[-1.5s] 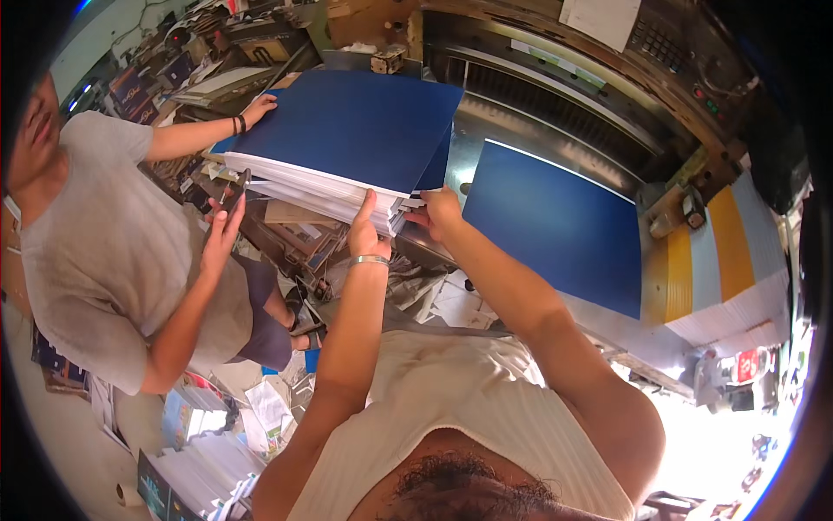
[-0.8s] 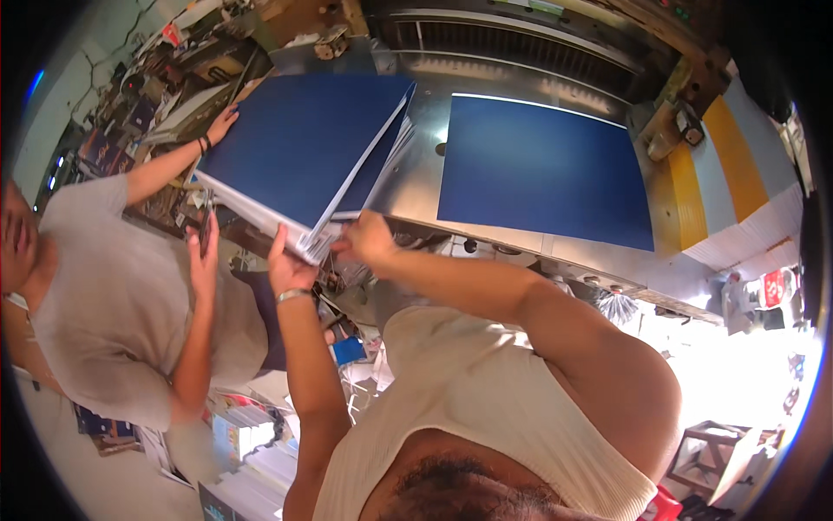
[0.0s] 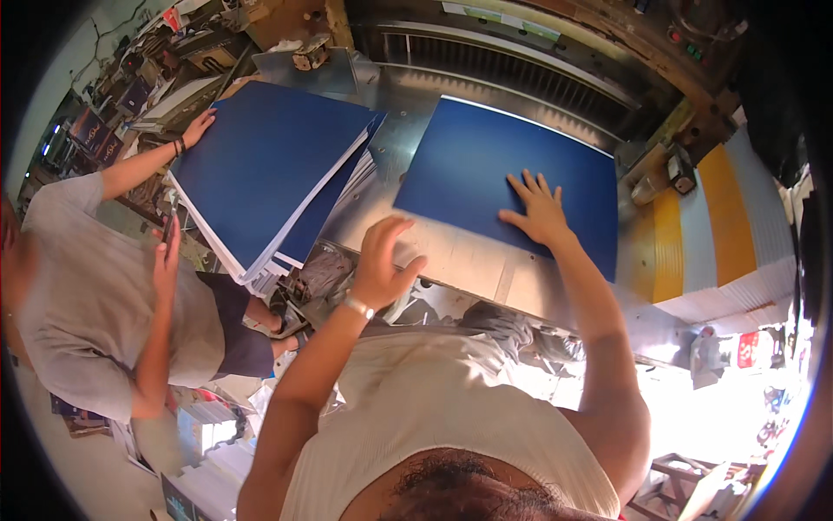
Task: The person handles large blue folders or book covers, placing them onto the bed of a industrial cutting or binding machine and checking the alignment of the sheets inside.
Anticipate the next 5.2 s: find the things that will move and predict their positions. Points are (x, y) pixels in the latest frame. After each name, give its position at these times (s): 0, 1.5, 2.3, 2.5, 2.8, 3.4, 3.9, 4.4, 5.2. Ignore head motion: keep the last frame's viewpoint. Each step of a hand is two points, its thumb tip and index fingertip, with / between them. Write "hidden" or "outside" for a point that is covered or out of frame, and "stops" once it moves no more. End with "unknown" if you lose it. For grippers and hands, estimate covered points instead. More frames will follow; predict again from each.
flat stack of large blue sheets: (513, 178) (442, 108) stops
left hand: (423, 260)/(409, 222) (448, 240)/(436, 206) (369, 333)/(355, 315) (373, 334)/(360, 317) (369, 331)/(353, 312) (287, 266)/(230, 272) (277, 265)/(233, 260) (284, 263)/(256, 251) (293, 261)/(259, 251)
right hand: (499, 217)/(512, 176) (298, 231)/(270, 208) (267, 259)/(247, 236) (269, 259)/(248, 237) (271, 259)/(249, 237) (275, 253)/(255, 235) (259, 247)/(250, 228) (268, 244)/(246, 227) (275, 241)/(239, 224)

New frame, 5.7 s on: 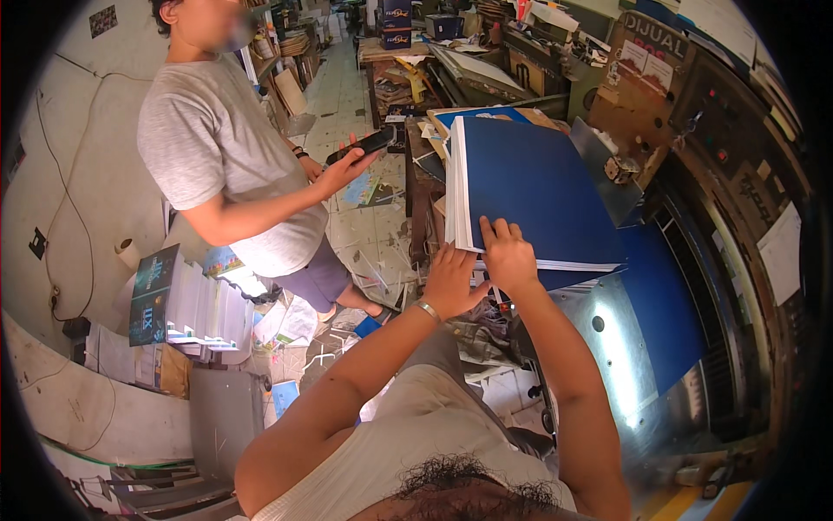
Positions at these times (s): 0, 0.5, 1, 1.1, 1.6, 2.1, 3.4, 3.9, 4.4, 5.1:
bundle of large blue white-edged sheets: (531, 189) (532, 188) (549, 208) (552, 217) (570, 338) (703, 374) (681, 418) (589, 439) (578, 442) (684, 415)
left hand: (488, 284)/(475, 247) (493, 283)/(481, 241) (486, 281)/(471, 232) (477, 276)/(455, 234) (462, 301)/(469, 283) (746, 275)/(752, 237) (676, 297)/(672, 271) (608, 334)/(622, 307) (622, 363)/(625, 341) (691, 222)/(682, 236)
right hand: (491, 254)/(486, 218) (499, 243)/(492, 215) (545, 286)/(532, 254) (554, 302)/(541, 267) (627, 469)/(633, 439) unknown

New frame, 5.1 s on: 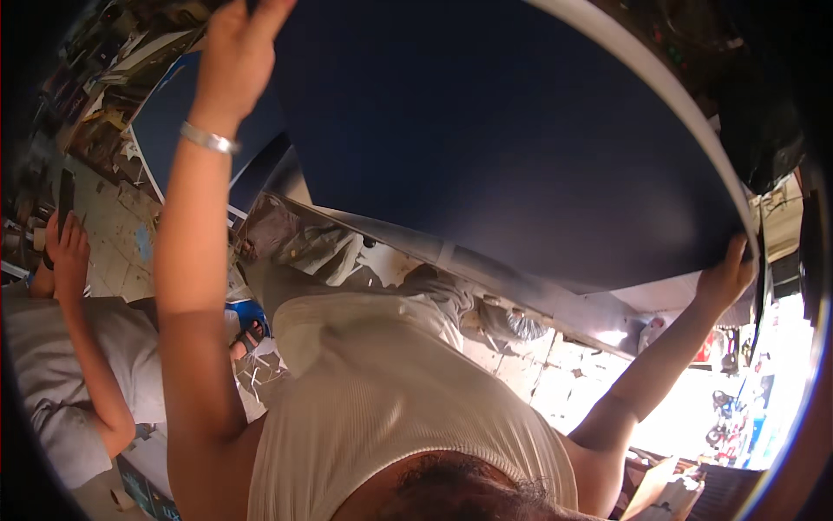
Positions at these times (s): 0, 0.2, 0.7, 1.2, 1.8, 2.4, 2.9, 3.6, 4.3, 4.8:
bundle of large blue white-edged sheets: (514, 137) (491, 135) (481, 132) (471, 145) (472, 122) (470, 130) (472, 138) (474, 153) (466, 151) (471, 146)
left hand: outside/(300, 2) (322, 60)/(323, 30) (317, 92)/(318, 129) (303, 121)/(341, 110) (301, 73)/(352, 85) (333, 123)/(341, 112) (332, 153)/(330, 121) (331, 171)/(319, 142) (323, 166)/(303, 132) (331, 163)/(330, 129)
right hand: (739, 232)/(737, 221) (664, 240)/(667, 222) (645, 256)/(630, 245) (631, 268)/(625, 246) (656, 252)/(642, 230) (603, 259)/(615, 243) (587, 271)/(604, 256) (581, 278)/(600, 272) (580, 277)/(600, 264) (575, 281)/(588, 263)

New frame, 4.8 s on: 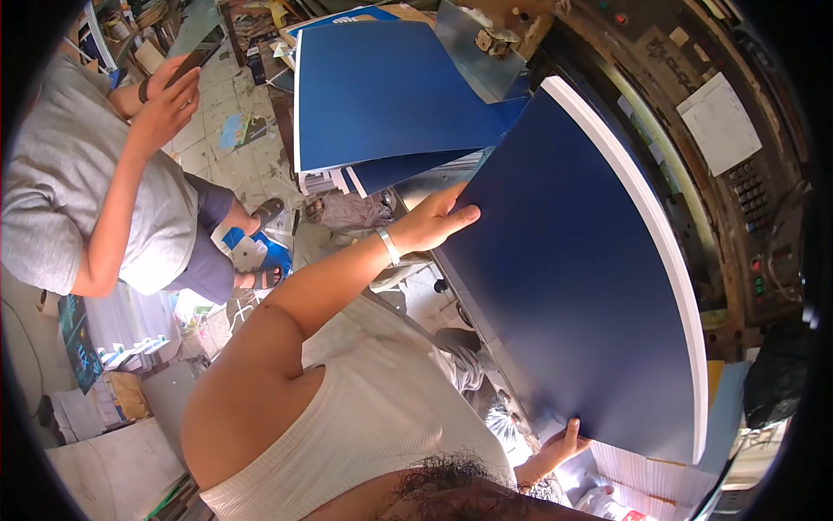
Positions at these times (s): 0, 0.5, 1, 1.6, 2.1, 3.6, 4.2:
bundle of large blue white-edged sheets: (579, 271) (577, 276) (581, 278) (582, 271) (581, 268) (557, 282) (572, 203)
left hand: (481, 213)/(491, 180) (478, 224)/(487, 193) (479, 224)/(476, 184) (472, 220)/(472, 191) (470, 207)/(473, 194) (467, 161)/(448, 176) (540, 102)/(510, 105)
right hand: (575, 422)/(592, 413) (575, 421)/(591, 412) (577, 422)/(596, 418) (576, 416)/(596, 416) (577, 418)/(598, 417) (589, 409)/(590, 395) (621, 298)/(615, 293)

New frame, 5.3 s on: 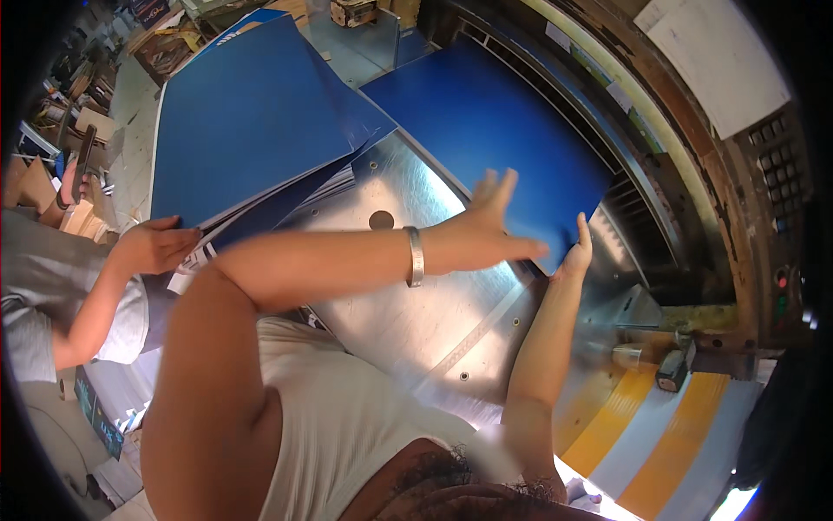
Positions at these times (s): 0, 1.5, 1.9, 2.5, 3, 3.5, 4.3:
bundle of large blue white-edged sheets: (492, 143) (494, 165) (488, 151) (499, 137) (503, 135) (499, 140) (502, 146)
left hand: (541, 240)/(506, 167) (434, 164)/(404, 140) (456, 155)/(414, 133) (419, 327)/(429, 265) (418, 336)/(433, 282) (420, 341)/(435, 289) (424, 325)/(430, 268)
right hand: (581, 215)/(565, 206) (570, 337)/(535, 343) (527, 290)/(531, 296) (548, 263)/(582, 252) (549, 259)/(561, 259) (546, 266)/(560, 264) (535, 267)/(576, 260)

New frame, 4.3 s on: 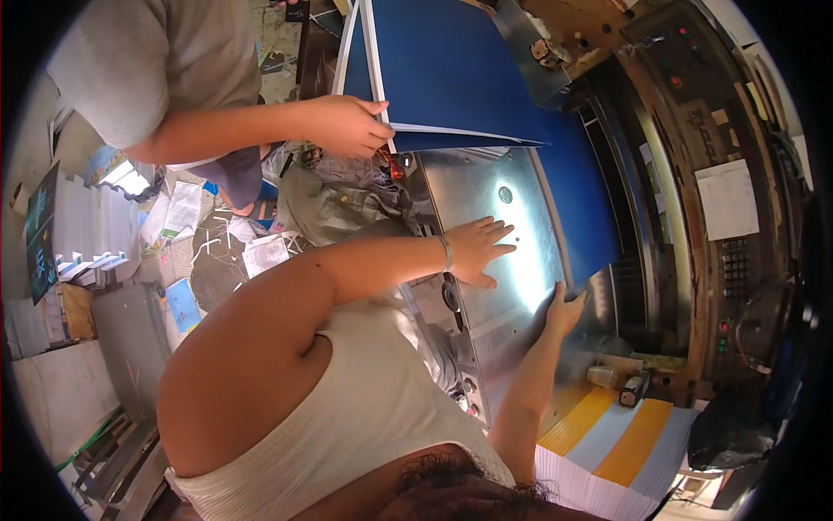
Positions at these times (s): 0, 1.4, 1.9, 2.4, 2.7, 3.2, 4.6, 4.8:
right hand: (562, 285)/(586, 293) (549, 290)/(574, 297) (549, 290)/(573, 295) (551, 290)/(574, 297) (551, 291)/(575, 297) (551, 291)/(577, 295) (557, 280)/(582, 291) (578, 267)/(585, 282)

